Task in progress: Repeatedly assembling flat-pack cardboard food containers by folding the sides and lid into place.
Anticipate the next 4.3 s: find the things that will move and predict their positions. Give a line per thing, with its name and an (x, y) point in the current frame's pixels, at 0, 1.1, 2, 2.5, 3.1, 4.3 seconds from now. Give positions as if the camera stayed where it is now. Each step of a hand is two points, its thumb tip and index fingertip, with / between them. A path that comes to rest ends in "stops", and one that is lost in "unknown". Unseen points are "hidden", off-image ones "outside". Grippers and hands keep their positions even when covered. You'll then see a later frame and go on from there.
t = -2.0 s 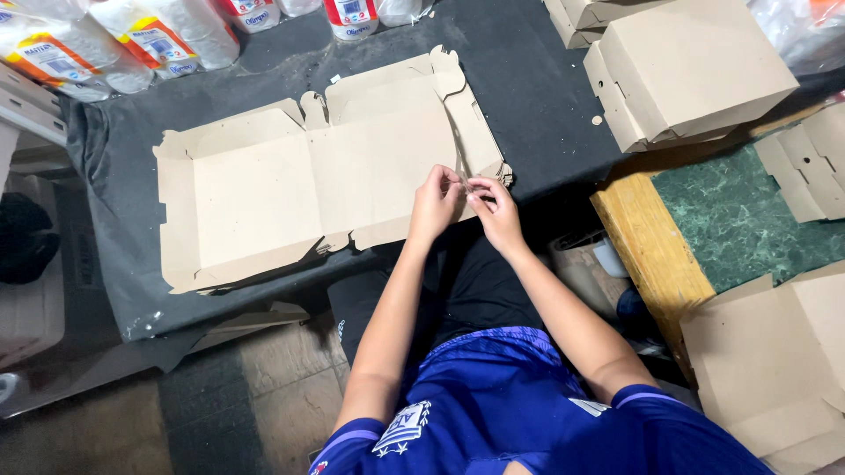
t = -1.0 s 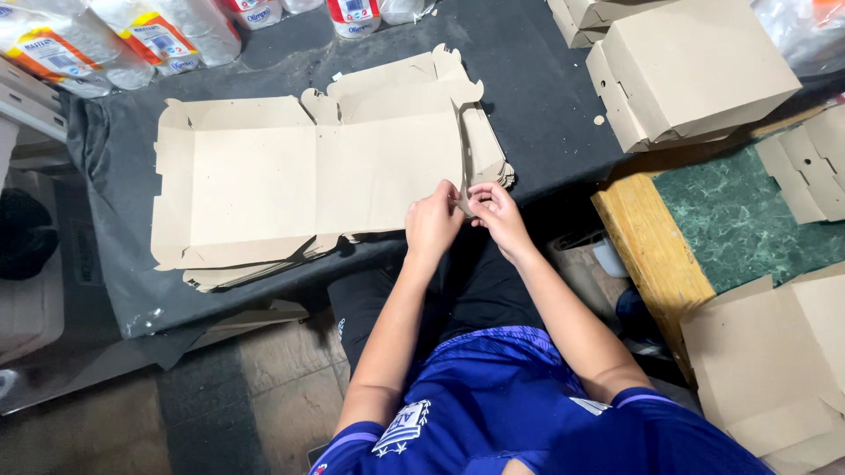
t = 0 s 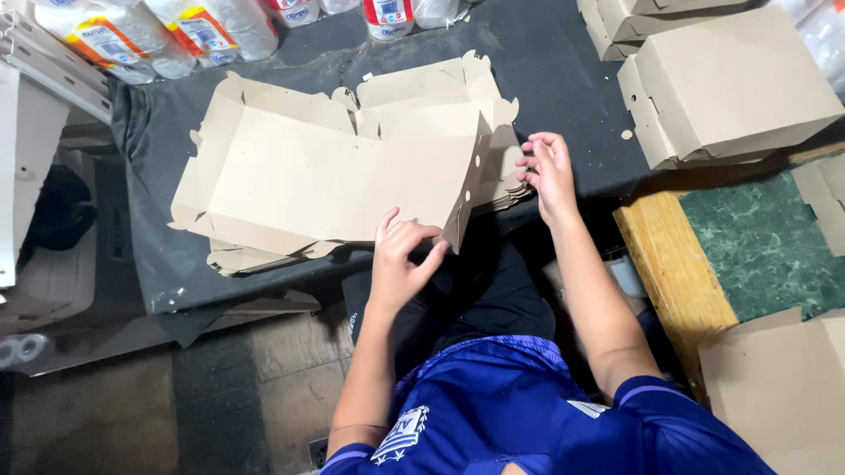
brown cardboard clamshell box: (341, 182) (327, 201) (343, 192) (333, 186) (346, 194) (365, 197)
left hand: (449, 243)/(441, 236) (387, 278)/(379, 270) (379, 269)/(355, 230) (380, 244)/(371, 204) (441, 222)/(439, 177) (415, 242)/(398, 218)
right hand: (538, 143)/(532, 138) (456, 171)/(454, 146) (496, 143)/(490, 133) (505, 150)/(503, 137) (488, 220)/(494, 190) (494, 209)/(467, 173)

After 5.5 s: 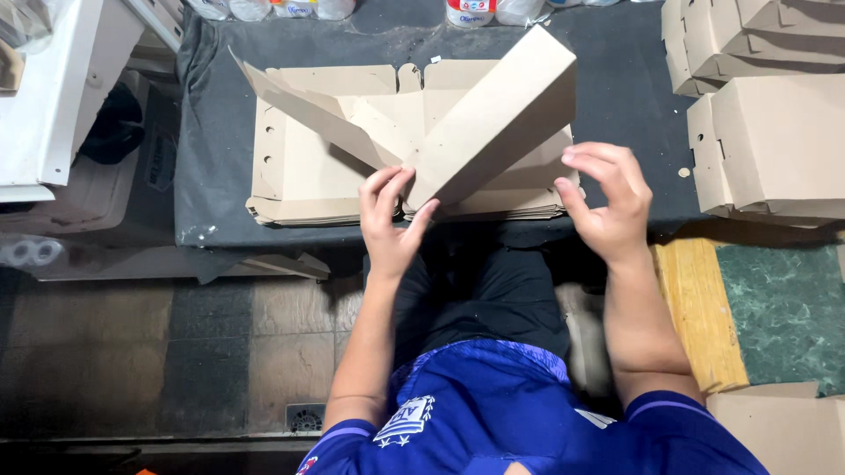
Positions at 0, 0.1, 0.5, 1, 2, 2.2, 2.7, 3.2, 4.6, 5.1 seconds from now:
brown cardboard clamshell box: (425, 145) (422, 139) (446, 116) (469, 102) (489, 133) (489, 135) (479, 142) (471, 149) (480, 135) (470, 121)
left hand: (435, 200)/(410, 170) (420, 196)/(392, 168) (377, 198)/(339, 172) (356, 188)/(343, 161) (403, 182)/(371, 156) (369, 164)/(326, 142) (350, 139)/(306, 117) (355, 139)/(313, 114) (502, 165)/(498, 131) (504, 165)/(512, 123)
right hand: (555, 181)/(564, 160) (549, 179)/(559, 159) (508, 202)/(521, 152) (528, 195)/(555, 147) (487, 178)/(510, 120) (483, 184)/(493, 130) (481, 187)/(483, 153) (479, 205)/(473, 174) (458, 202)/(455, 183) (490, 207)/(482, 200)

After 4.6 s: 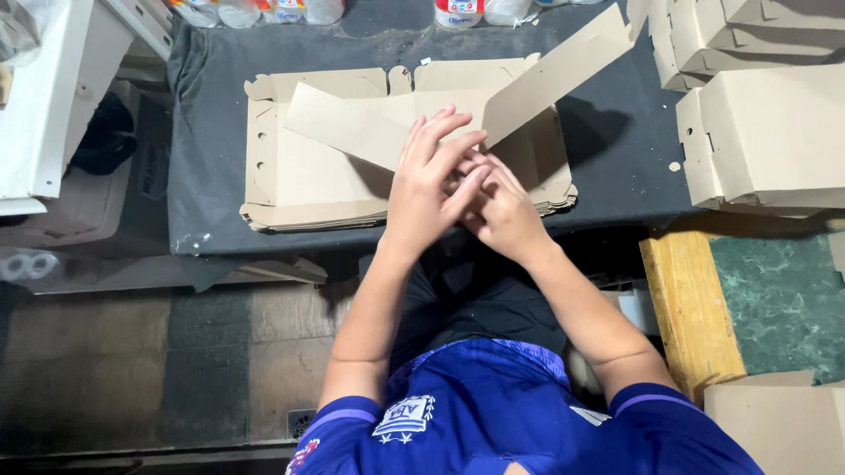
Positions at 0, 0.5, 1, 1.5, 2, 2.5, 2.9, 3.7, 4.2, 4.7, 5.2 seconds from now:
brown cardboard clamshell box: (469, 139) (458, 125) (456, 137) (456, 159) (458, 162) (453, 167) (445, 167) (443, 167) (449, 153) (488, 133) (474, 149)
left hand: (491, 168)/(485, 135) (493, 168)/(500, 125) (465, 183)/(487, 164) (471, 208)/(492, 193) (554, 235)/(543, 185) (574, 230)/(601, 162) (575, 232)/(603, 151) (577, 227)/(593, 156) (529, 209)/(528, 147) (413, 180)/(370, 129) (381, 160)/(352, 123)
right hand: (450, 205)/(445, 187) (481, 209)/(473, 202) (620, 163)/(670, 99) (611, 203)/(631, 161) (603, 224)/(617, 192) (605, 223)/(625, 187) (594, 231)/(604, 194) (591, 234)/(606, 185) (608, 197)/(644, 123) (604, 155)/(644, 91) (613, 139)/(602, 102)

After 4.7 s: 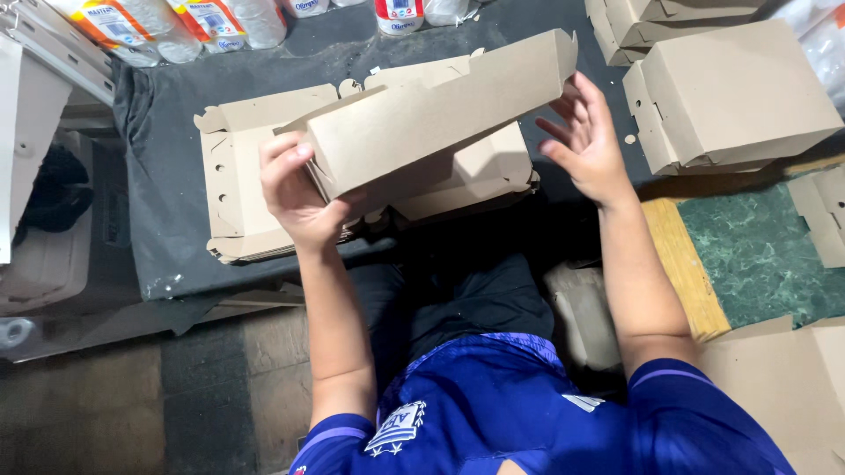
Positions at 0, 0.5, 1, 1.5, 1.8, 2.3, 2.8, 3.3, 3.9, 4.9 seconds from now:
brown cardboard clamshell box: (422, 139) (418, 154) (414, 150) (406, 144) (382, 152) (384, 156) (383, 162) (388, 162) (393, 158) (363, 159)
left hand: (356, 195)/(304, 152) (326, 179)/(293, 146) (323, 155)/(295, 114) (427, 145)/(401, 115) (483, 162)/(459, 109) (489, 179)/(464, 118) (487, 172)/(472, 134) (484, 171)/(473, 134) (474, 166)/(459, 125) (360, 162)/(268, 129)
right hand: (547, 142)/(575, 75) (549, 127)/(535, 91) (540, 102)/(544, 67) (509, 111)/(526, 83) (488, 126)/(500, 113) (489, 136)/(488, 131) (483, 142)/(468, 147) (488, 120)/(474, 142) (487, 129)/(481, 132) (473, 153)/(468, 139)

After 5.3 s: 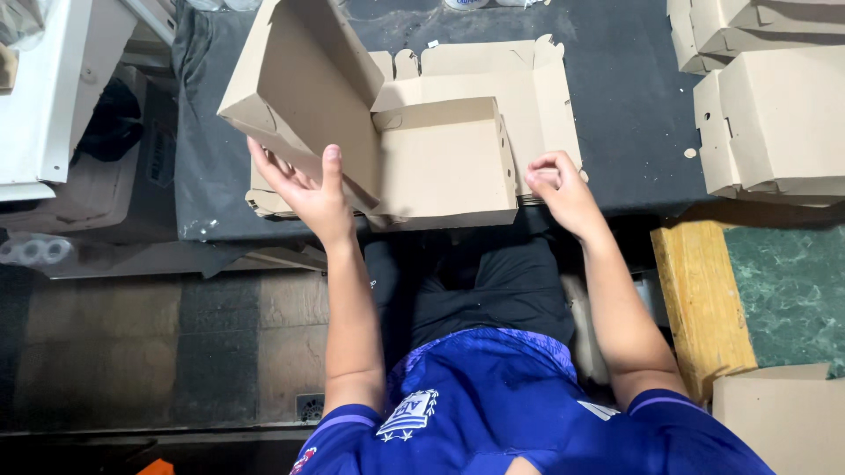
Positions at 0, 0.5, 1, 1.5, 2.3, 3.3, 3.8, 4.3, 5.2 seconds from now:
brown cardboard clamshell box: (376, 139) (377, 138) (407, 135) (406, 140) (406, 143) (474, 131) (590, 133) (714, 125) outside
left hand: (335, 147)/(250, 138) (365, 184)/(291, 156) (440, 219)/(400, 165) (445, 210)/(411, 161) (461, 184)/(416, 144) (471, 205)/(482, 177) (538, 192)/(553, 191) (569, 154)/(589, 117) (615, 183)/(624, 157)
right hand: (528, 177)/(535, 165) (501, 186)/(506, 174) (470, 170)/(474, 142) (483, 154)/(481, 134) (486, 161)/(474, 142) (639, 124)/(604, 110) (700, 189)/(666, 176) (762, 241)/(755, 220) (835, 167)/(828, 187)

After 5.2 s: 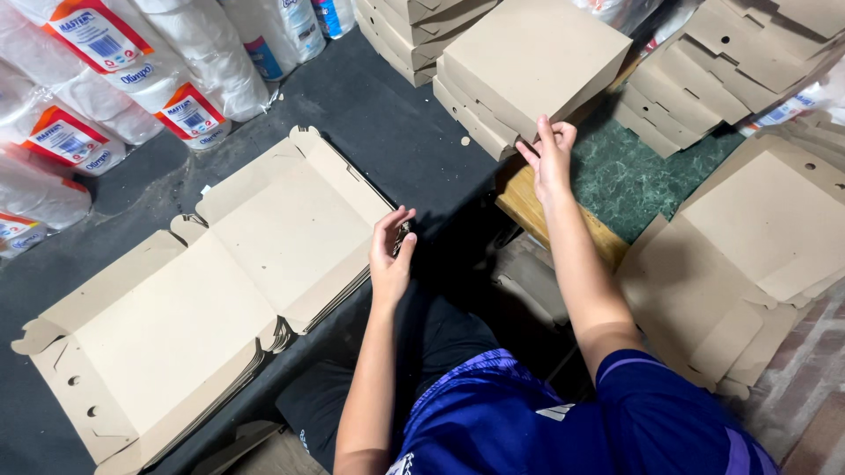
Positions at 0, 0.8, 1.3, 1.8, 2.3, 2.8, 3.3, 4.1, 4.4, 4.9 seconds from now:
brown cardboard clamshell box: (231, 277) (231, 277) (235, 282) (226, 292) (226, 296) (225, 299) (225, 293) (238, 299) (253, 305) (256, 312)
left hand: (413, 234)/(403, 210) (350, 279)/(342, 271) (323, 271)/(321, 273) (308, 275)/(307, 276) (301, 273)/(300, 276) (299, 278)/(296, 280) (308, 274)/(305, 275) (330, 307)/(329, 309) (341, 322)/(338, 329) (343, 343)/(341, 344)
right hand: (544, 116)/(554, 127) (473, 170)/(480, 171) (389, 218)/(386, 206) (376, 216)/(376, 203) (389, 211)/(377, 194) (359, 217)/(352, 187) (344, 241)/(350, 200) (332, 193)/(333, 166) (319, 185)/(317, 162) (346, 188)/(332, 172)

